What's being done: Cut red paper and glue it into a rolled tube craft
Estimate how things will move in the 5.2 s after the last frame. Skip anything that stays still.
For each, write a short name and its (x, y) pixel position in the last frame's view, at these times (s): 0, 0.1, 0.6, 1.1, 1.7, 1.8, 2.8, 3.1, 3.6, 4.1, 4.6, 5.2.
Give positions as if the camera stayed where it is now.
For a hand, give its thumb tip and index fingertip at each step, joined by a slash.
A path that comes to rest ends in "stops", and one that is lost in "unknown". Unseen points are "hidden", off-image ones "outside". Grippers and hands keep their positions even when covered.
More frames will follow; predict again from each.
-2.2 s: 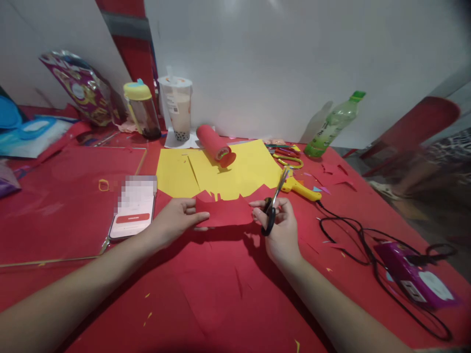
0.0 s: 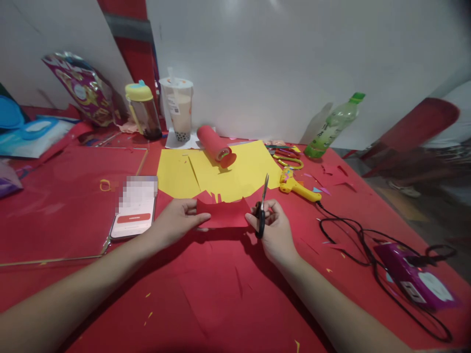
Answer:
black-handled scissors: (262, 208) (262, 208) (271, 206) (260, 220) (249, 223) (249, 224) (255, 213) (256, 209) (250, 210) (248, 212) (241, 201) (218, 211)
red paper strip: (225, 215) (225, 216) (229, 209) (216, 221) (217, 225) (217, 225) (218, 206) (215, 202) (215, 198) (217, 197) (206, 182) (201, 161)
left hand: (213, 215)/(208, 219) (214, 216)/(205, 221) (218, 218)/(214, 219) (217, 222)/(225, 253) (218, 224)/(202, 250) (218, 224)/(200, 248) (216, 208)/(211, 245) (215, 203)/(212, 238) (209, 196)/(209, 224) (215, 209)/(217, 204) (203, 200)/(206, 184) (200, 178)/(201, 160)
right hand: (246, 215)/(264, 213) (245, 215)/(264, 215) (252, 213)/(271, 215) (240, 226)/(261, 227) (232, 232)/(252, 227) (231, 233)/(252, 228) (237, 219)/(254, 220) (238, 214)/(256, 215) (231, 215)/(251, 216) (230, 216)/(249, 218) (223, 203)/(242, 206) (222, 216)/(219, 221)

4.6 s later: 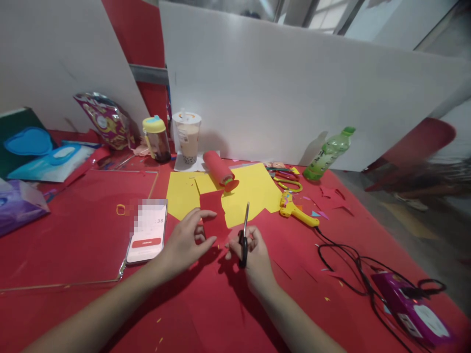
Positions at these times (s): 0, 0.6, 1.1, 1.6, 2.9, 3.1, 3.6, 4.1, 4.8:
black-handled scissors: (244, 236) (225, 248) (226, 242) (229, 242) stops
red paper strip: (214, 218) (211, 202) (211, 200) (213, 203) stops
left hand: (212, 235)/(215, 219) (210, 218)/(210, 200) (211, 222)/(212, 202) (216, 223)/(216, 203) (218, 225)/(213, 205) (217, 225)/(213, 206) (216, 222)/(214, 203) (217, 224)/(212, 203) (217, 228)/(217, 205)
right hand: (229, 239)/(245, 240) (229, 257)/(225, 255) (235, 258)/(226, 255) (238, 255)/(228, 254) (239, 249)/(229, 252) (238, 249)/(230, 253) (236, 248)/(231, 254) (241, 252)/(231, 255) (240, 251)/(231, 256)

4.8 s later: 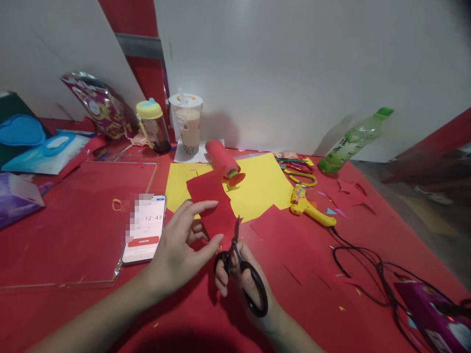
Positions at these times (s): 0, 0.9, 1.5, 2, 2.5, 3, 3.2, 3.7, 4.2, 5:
red paper strip: (212, 207) (211, 208) (211, 206) (210, 207) (210, 207) (211, 210) (213, 213) (217, 218) (219, 222) (220, 222)
left hand: (217, 235)/(217, 208) (213, 231)/(215, 203) (213, 231)/(212, 201) (211, 230)/(210, 200) (211, 229)/(209, 202) (213, 232)/(209, 202) (212, 235)/(212, 206) (215, 241)/(216, 210) (217, 244)/(220, 214) (220, 246)/(218, 214)
right hand: (245, 269)/(234, 270) (242, 276)/(233, 272) (243, 277)/(235, 272) (238, 276)/(235, 273) (237, 276)/(235, 273) (241, 271)/(231, 273) (241, 269)/(230, 273) (244, 263)/(229, 271) (246, 262)/(231, 270) (247, 261)/(230, 266)

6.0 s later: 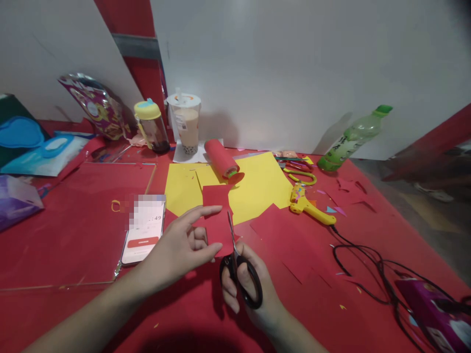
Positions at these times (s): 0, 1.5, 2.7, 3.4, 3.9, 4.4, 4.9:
red paper strip: (218, 221) (217, 220) (222, 236) stops
left hand: (220, 243)/(218, 211) (220, 242)/(216, 209) (221, 258)/(222, 223) (219, 260)/(225, 225) (225, 259)/(222, 220) stops
right hand: (241, 262)/(237, 266) (239, 263)/(235, 265) (239, 255)/(226, 256) (239, 254)/(226, 258) (244, 252)/(226, 258) (242, 252)/(231, 257) (241, 252)/(232, 251)

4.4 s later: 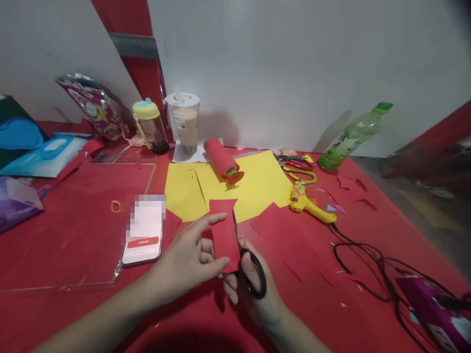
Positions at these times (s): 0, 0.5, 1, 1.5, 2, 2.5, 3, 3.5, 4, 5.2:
red paper strip: (224, 236) (224, 236) (224, 235) (222, 236) (224, 243) (230, 251) stops
left hand: (225, 258)/(222, 218) (225, 256)/(222, 217) (225, 257)/(222, 217) (224, 257)/(219, 214) (224, 269)/(223, 220) (228, 279)/(229, 225) (233, 281)/(229, 227) (236, 282)/(229, 227) (232, 284)/(230, 229) (231, 284)/(229, 228)
right hand: (242, 251)/(232, 256) (241, 251)/(232, 250) (241, 252)/(232, 247) (238, 254)/(232, 252) (243, 252)/(231, 255) (248, 246)/(231, 240) unknown

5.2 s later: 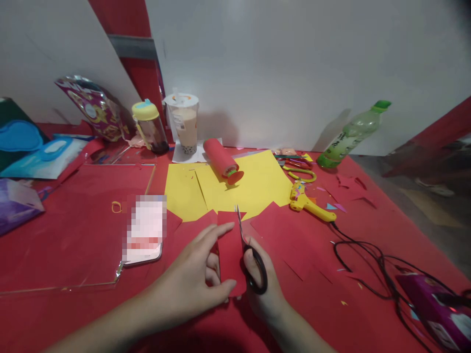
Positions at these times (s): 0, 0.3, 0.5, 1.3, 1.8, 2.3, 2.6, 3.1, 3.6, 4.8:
black-handled scissors: (244, 246) (244, 239) (250, 230) (245, 242) (248, 246) (248, 247) (247, 244) (226, 248) (217, 256) (217, 257)
red paper strip: (231, 253) (226, 248) (218, 254) (207, 280) (217, 261) (218, 260) (216, 256) (186, 225) (192, 233) (195, 236)
left hand: (231, 283)/(228, 227) (224, 276)/(227, 224) (207, 283)/(224, 231) (184, 304)/(218, 273) (222, 248)/(222, 249) (222, 249)/(222, 257) (218, 249)/(213, 262) (191, 217)/(177, 234) (194, 226)/(176, 242) (198, 231)/(175, 244)
right hand: (243, 247)/(233, 247) (249, 241)/(238, 246) (257, 241)/(240, 238) (226, 254)/(247, 247) (232, 251)/(251, 250) (230, 252)/(250, 250) (227, 250)/(247, 248) (223, 256)/(232, 259) (227, 278)/(223, 273) (231, 274)/(225, 276)

